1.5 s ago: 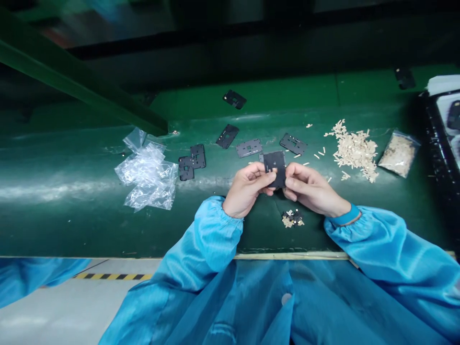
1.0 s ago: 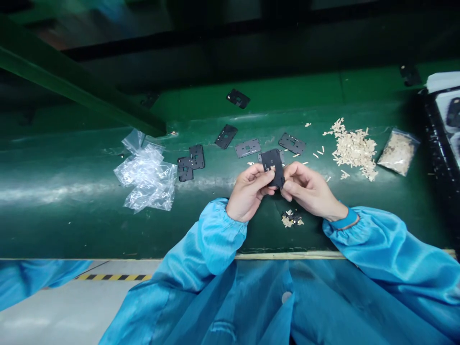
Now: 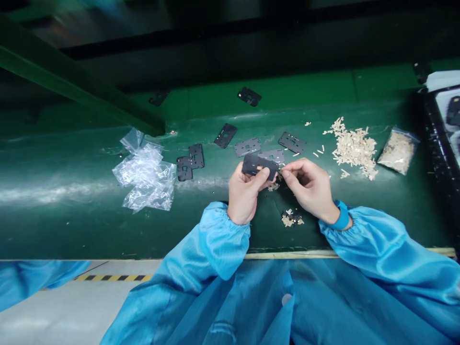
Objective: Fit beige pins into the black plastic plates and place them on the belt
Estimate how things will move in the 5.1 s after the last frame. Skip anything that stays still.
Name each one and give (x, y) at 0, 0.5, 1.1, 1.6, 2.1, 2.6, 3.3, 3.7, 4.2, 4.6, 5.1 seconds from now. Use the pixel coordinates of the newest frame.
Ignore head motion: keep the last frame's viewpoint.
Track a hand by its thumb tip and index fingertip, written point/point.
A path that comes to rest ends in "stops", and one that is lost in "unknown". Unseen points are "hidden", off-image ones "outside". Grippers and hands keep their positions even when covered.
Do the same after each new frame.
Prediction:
black plastic plate: (259, 167) (266, 173) (266, 174) (265, 173) (268, 174) (267, 174) (265, 172) (266, 172) (268, 173) (263, 173) (264, 173)
left hand: (272, 168)/(260, 169) (277, 174)/(263, 176) (280, 174)/(267, 172) (277, 174)/(265, 172) (277, 177)/(271, 176) (278, 176)/(269, 174) (275, 174)/(269, 176) (275, 175)/(273, 177) (276, 176)/(274, 175) (272, 173)/(269, 173) (274, 175)/(271, 177)
right hand: (284, 173)/(283, 174) (285, 174)/(286, 179) (293, 174)/(289, 177) (287, 178)/(286, 171) (293, 178)/(292, 178) (288, 181)/(288, 183) (286, 182)/(283, 179) (291, 177)/(286, 166) (285, 187)/(287, 175) (281, 194)/(280, 176) (287, 185)/(287, 176)

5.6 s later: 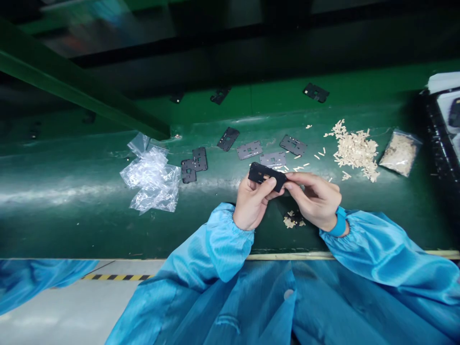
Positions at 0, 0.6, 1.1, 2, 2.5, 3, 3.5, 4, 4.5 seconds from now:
black plastic plate: (267, 176) (267, 176) (264, 175) (292, 85) stops
black plastic plate: (220, 95) (220, 95) (220, 95) (220, 95) (254, 90) (279, 179) (276, 196) (291, 206) (284, 199)
left hand: (279, 179)/(271, 178) (278, 178)/(271, 178) (276, 177)/(267, 177) (250, 123)/(252, 127) (251, 92)/(248, 93) (278, 169)/(276, 162) (288, 177)/(282, 169) (300, 205)/(297, 195) (292, 195)/(289, 183)
right hand: (287, 185)/(287, 178) (285, 184)/(286, 177) (286, 189)/(281, 186) (283, 139)/(279, 143) (317, 190)/(314, 191) (299, 217)/(295, 217) (300, 210)/(302, 212) (302, 206)/(307, 200) (300, 210)/(299, 211)

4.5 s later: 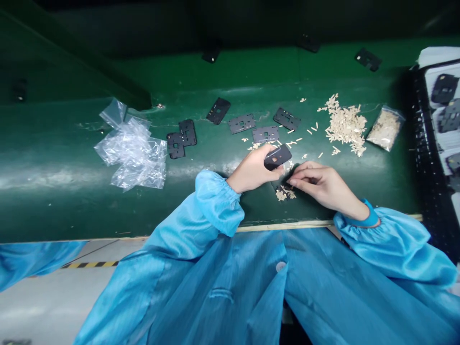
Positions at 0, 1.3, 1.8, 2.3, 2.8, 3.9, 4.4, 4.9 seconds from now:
black plastic plate: (277, 157) (258, 125) (260, 128) (259, 129) (258, 127) (258, 121) (267, 128) (264, 117)
left hand: (283, 169)/(281, 158) (274, 147)/(263, 138) (271, 148)/(261, 136) (268, 149)/(260, 139) (271, 149)/(264, 141) (271, 149)/(262, 134) (276, 161)/(267, 138) (262, 135)/(264, 133)
right hand: (291, 182)/(290, 185) (273, 149)/(278, 151) (275, 148)/(278, 149) (273, 155)/(277, 156) (277, 149)/(282, 150) (282, 143)/(287, 150) (276, 161)/(281, 167) (276, 150)/(281, 154)

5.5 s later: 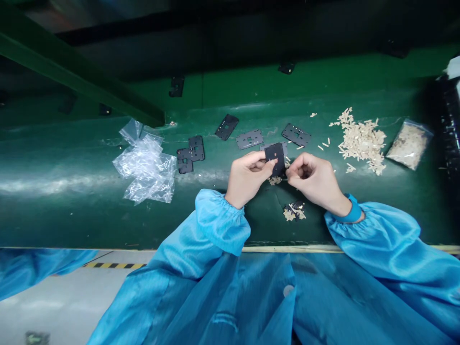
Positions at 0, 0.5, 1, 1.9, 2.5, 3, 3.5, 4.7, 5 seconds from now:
black plastic plate: (275, 159) (275, 160) (274, 162) (278, 163) (283, 162) (281, 159) (274, 157) (336, 85) (336, 85)
black plastic plate: (177, 86) (177, 86) (177, 86) (177, 86) (177, 86) (177, 86) (177, 86) (230, 76) (241, 97)
left hand: (278, 163)/(277, 160) (277, 163)/(278, 158) (279, 164)/(279, 159) (279, 164)/(279, 163) (281, 164)/(278, 165) (281, 162)/(279, 164) (273, 158)/(272, 154) (239, 89)/(233, 81) unknown
right hand: (289, 175)/(292, 176) (287, 175)/(291, 175) (288, 176)/(292, 176) (288, 180)/(295, 182) (293, 168)/(295, 177) (283, 179)/(289, 178) (286, 167)/(288, 173) (296, 161)/(290, 160) (324, 183)/(320, 182)

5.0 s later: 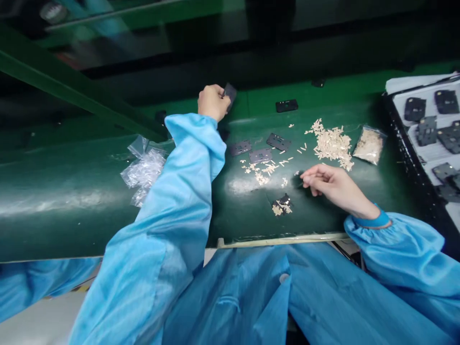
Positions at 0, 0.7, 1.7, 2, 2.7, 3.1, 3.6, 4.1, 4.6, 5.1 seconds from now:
black plastic plate: (231, 114) (261, 165) (262, 165) (251, 158) (253, 161) (256, 163) (252, 160) (254, 159) (252, 160) (254, 166)
small beige pin: hidden hidden (278, 174) (270, 165) (269, 169) (268, 169) (270, 166) (270, 169) (270, 169) (268, 172)
right hand: (302, 178)/(301, 179) (287, 196)/(288, 199) (286, 175)/(278, 175) (275, 165)/(269, 160) (269, 169)/(273, 170) (267, 167)/(272, 171) (271, 167)/(274, 169) (273, 169)/(272, 166) (278, 164)/(277, 169) (269, 171)/(275, 183)

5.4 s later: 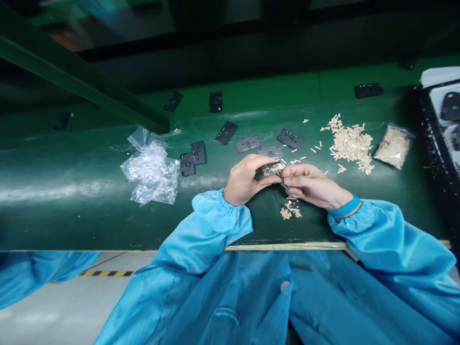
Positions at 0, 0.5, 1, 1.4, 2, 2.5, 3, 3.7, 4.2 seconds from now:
black plastic plate: (269, 169) (272, 161) stops
left hand: (281, 181)/(272, 160) (273, 160)/(276, 158) (276, 164)/(277, 162) stops
right hand: (282, 181)/(287, 183) (286, 172)/(291, 176) (288, 171)/(293, 177) (286, 172)/(291, 178) (287, 174)/(291, 173) (287, 174)/(292, 176) (288, 172)/(292, 176) (284, 174)/(290, 174) (284, 174)/(290, 174)

